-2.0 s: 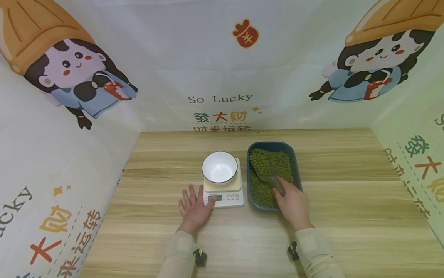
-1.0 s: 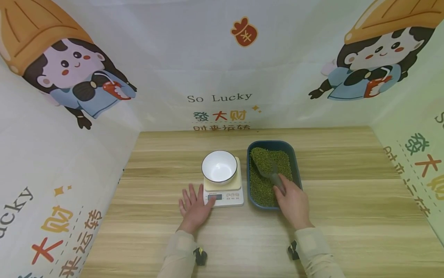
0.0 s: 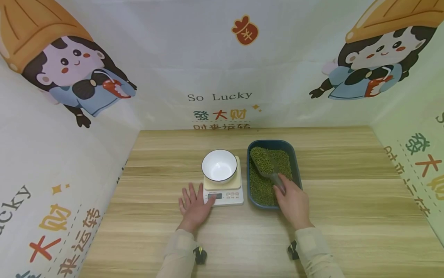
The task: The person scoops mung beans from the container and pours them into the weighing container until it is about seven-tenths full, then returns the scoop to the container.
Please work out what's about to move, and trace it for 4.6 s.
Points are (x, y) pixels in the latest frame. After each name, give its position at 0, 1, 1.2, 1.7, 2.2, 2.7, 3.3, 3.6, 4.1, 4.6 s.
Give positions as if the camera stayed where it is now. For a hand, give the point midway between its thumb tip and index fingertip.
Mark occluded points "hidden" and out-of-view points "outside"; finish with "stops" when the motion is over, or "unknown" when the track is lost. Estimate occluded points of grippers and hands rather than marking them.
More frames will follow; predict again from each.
translucent plastic scoop: (268, 170) (268, 169) (268, 169) (269, 168) (266, 158) (245, 159) (240, 160) (242, 161) (240, 161) (239, 156)
right hand: (268, 177) (267, 177) (267, 177) (269, 176) (271, 168) (254, 163) (250, 162) (250, 162) (249, 161) (248, 156)

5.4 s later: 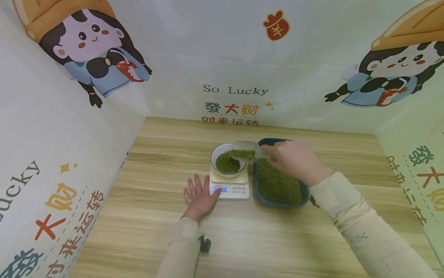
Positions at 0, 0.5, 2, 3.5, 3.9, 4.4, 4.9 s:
translucent plastic scoop: (248, 151) (247, 150) (247, 153) (302, 187) (287, 192) (278, 177) (273, 173)
right hand: (257, 153) (255, 152) (255, 154) (304, 179) (291, 184) (279, 177) (272, 176)

